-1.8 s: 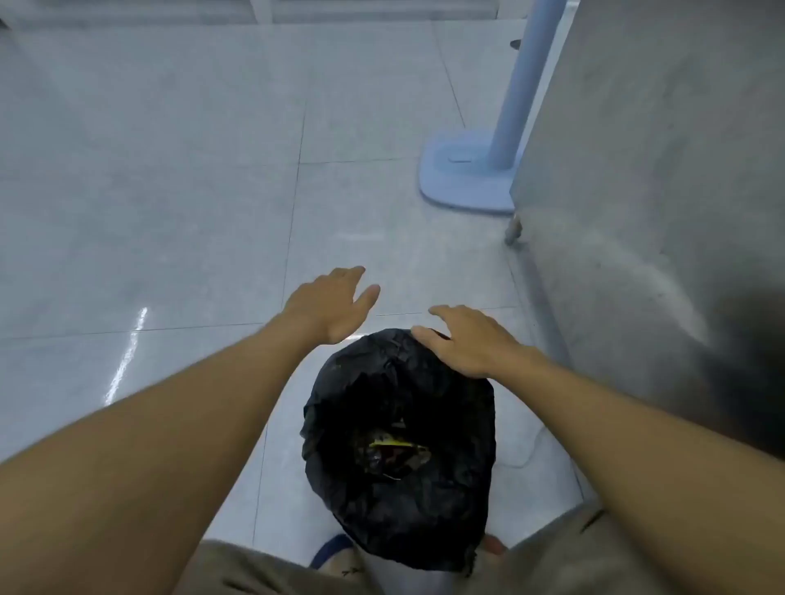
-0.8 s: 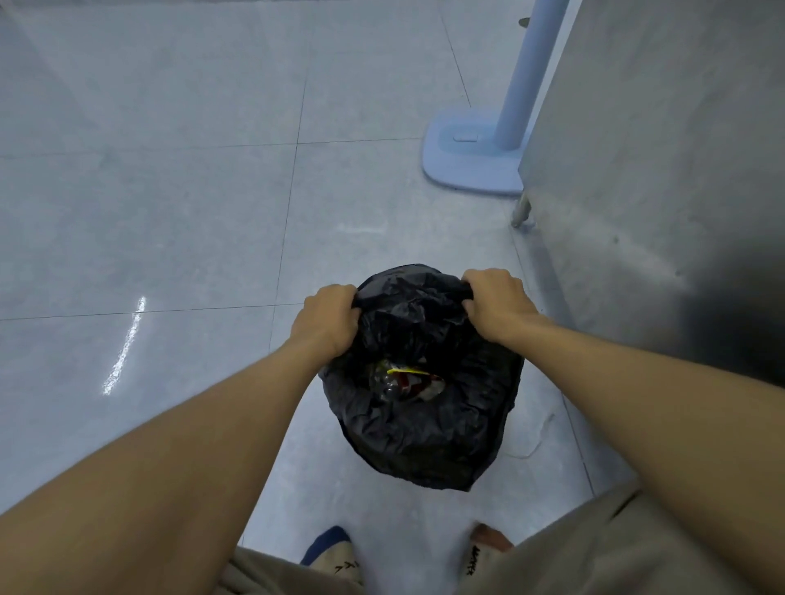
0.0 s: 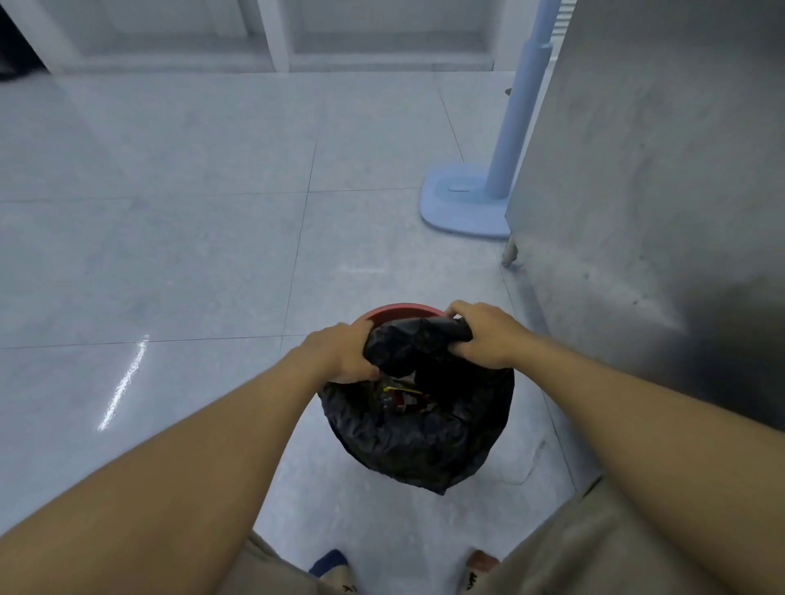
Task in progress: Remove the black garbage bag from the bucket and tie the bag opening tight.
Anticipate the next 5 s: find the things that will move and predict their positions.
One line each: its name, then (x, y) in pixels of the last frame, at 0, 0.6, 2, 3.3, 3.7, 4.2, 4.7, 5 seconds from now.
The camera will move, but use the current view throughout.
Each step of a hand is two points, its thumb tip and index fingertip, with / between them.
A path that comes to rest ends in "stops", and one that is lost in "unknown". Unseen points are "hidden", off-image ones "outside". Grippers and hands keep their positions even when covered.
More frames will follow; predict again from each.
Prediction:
black garbage bag: (417, 405) (412, 413) (414, 377) (419, 361) (419, 379) stops
left hand: (382, 375)/(377, 332) (342, 377)/(359, 372) (403, 332)/(397, 316) (430, 349)/(407, 316) (437, 369)/(435, 314) (407, 346)/(414, 337) (408, 311)/(399, 320) (417, 319)/(410, 320)
right hand: (451, 349)/(444, 326) (473, 352)/(457, 346) (444, 376)/(423, 339) (433, 336)/(436, 327) (422, 332)/(414, 333) (432, 310)/(432, 318) (431, 321)/(448, 291) (468, 305)/(486, 285)

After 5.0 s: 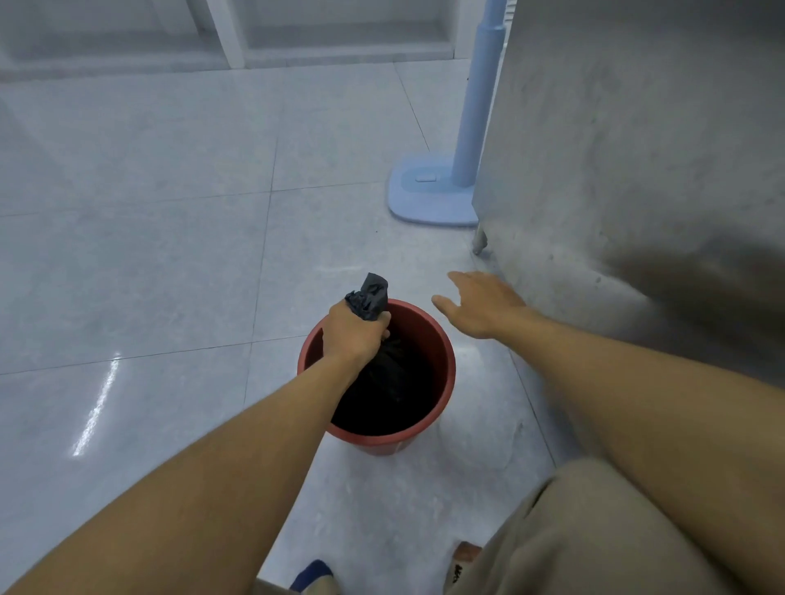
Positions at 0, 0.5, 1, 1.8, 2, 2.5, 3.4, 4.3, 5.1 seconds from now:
white plastic string: (494, 474) (494, 474) (494, 474) (482, 324) (434, 291) (399, 309) (401, 325) (377, 374) (369, 330)
left hand: (382, 314)/(376, 316) (411, 305)/(394, 312) (417, 338)/(392, 295) (386, 288)/(360, 316) (370, 288)/(362, 299) (396, 330)/(379, 308) (398, 308)/(373, 327) (383, 274)/(392, 296) (367, 312)/(362, 317)
right hand: (435, 295)/(453, 274) (464, 382)/(474, 376) (451, 469)/(466, 443) (485, 319)/(498, 332) (446, 293)/(441, 302) (409, 311)/(407, 312) (406, 333)/(403, 333) (380, 334)/(377, 329) (378, 315)/(374, 316)

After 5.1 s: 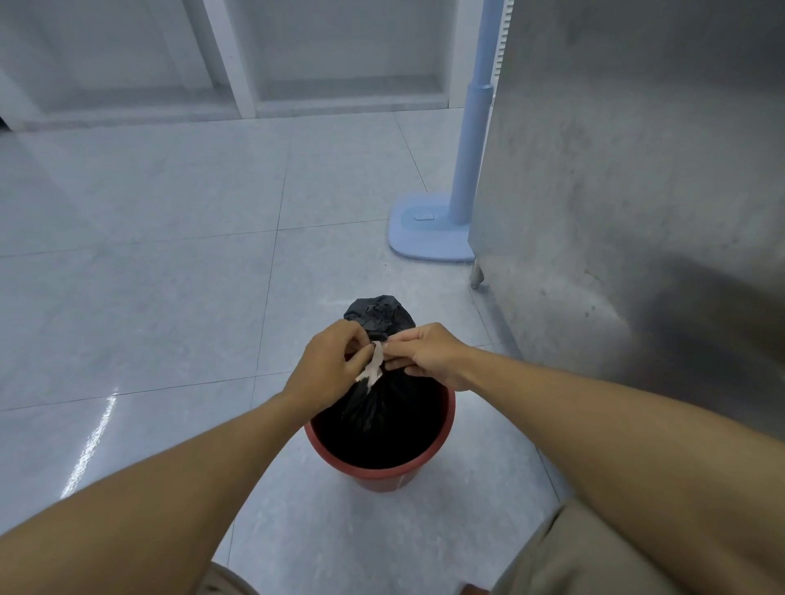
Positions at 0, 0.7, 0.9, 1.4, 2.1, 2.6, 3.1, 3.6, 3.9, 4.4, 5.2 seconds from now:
white plastic string: (373, 363) (389, 318) (393, 321) (379, 339) (385, 332) (382, 340) (377, 384) (386, 366) (385, 368) (373, 368) (381, 383)
left hand: (370, 346)/(366, 350) (370, 344)/(371, 352) (375, 347)/(370, 361) (376, 350)/(377, 361) (378, 360)/(384, 359) (373, 363)/(381, 372) (375, 362)/(386, 364) (373, 364)/(379, 372) (379, 368)/(387, 376) (370, 364)/(361, 374) (362, 373)/(346, 383)
right hand: (381, 348)/(377, 350) (385, 338)/(380, 348) (390, 342)/(385, 354) (381, 360)/(376, 358) (382, 337)/(375, 352) (387, 342)/(378, 353) (382, 370)/(382, 368) (384, 350)/(393, 362) (384, 350)/(391, 359) (385, 362)/(387, 364) (403, 385)/(405, 388)

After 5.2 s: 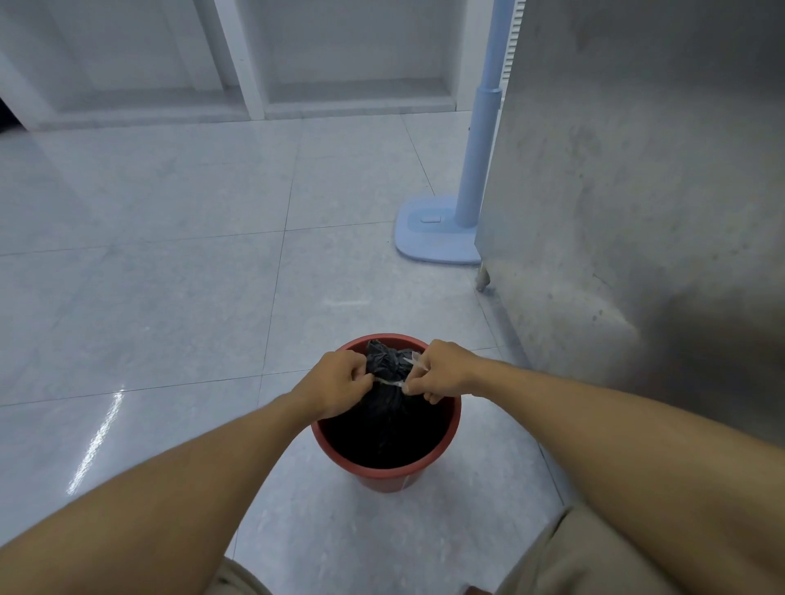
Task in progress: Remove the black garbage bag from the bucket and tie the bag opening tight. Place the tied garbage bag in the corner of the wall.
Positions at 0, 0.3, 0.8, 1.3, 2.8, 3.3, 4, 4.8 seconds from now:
black garbage bag: (388, 412) (388, 413) (387, 413) (388, 409) (377, 381) (330, 254) outside hidden
white plastic string: (392, 382) (399, 387) (408, 383) (409, 373) (409, 373) (409, 373) (409, 373) hidden
left hand: (368, 374)/(353, 383) (356, 378)/(348, 386) (358, 382)/(345, 386) (385, 382)/(370, 337) (352, 279)/(362, 279) (292, 84)/(303, 95) outside unknown
right hand: (408, 386)/(410, 389) (419, 387)/(424, 390) (427, 380)/(435, 382) (404, 419)/(398, 340) (373, 278)/(374, 283) (321, 85)/(322, 95) outside unknown

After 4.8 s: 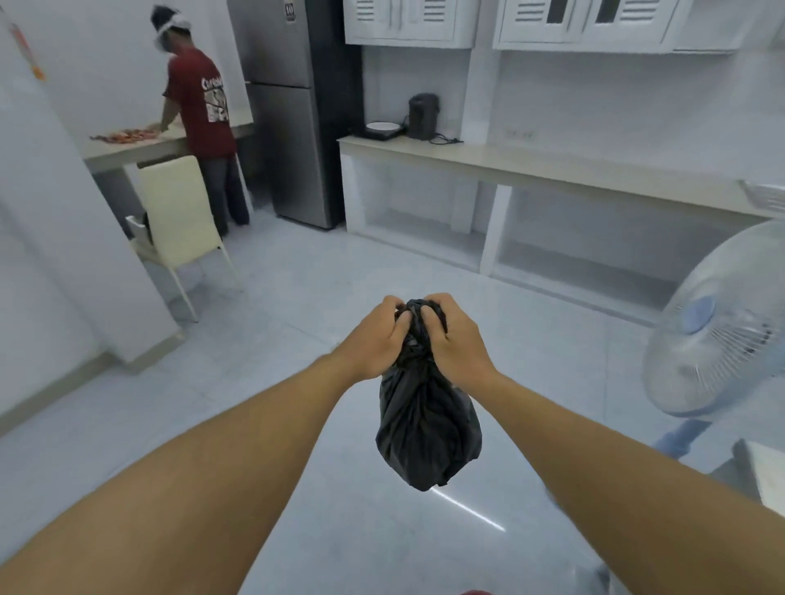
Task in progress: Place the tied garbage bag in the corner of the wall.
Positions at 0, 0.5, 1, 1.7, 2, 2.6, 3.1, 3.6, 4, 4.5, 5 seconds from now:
black garbage bag: (426, 411) (233, 363) (79, 341) outside outside outside (37, 314) (82, 364) (97, 376) (91, 367) (100, 372)
left hand: (409, 310)/(408, 314) (177, 266)/(184, 273) outside/(6, 250) outside outside outside outside (46, 328)/(52, 331) (65, 345)/(68, 349) (60, 344)/(57, 343) (52, 317)/(49, 316)
right hand: (426, 309)/(419, 311) (195, 260)/(191, 262) (15, 229)/(9, 232) outside outside outside (3, 257)/(0, 259) (61, 322)/(56, 321) (80, 338)/(78, 337) (78, 330)/(83, 327) (73, 306)/(84, 305)

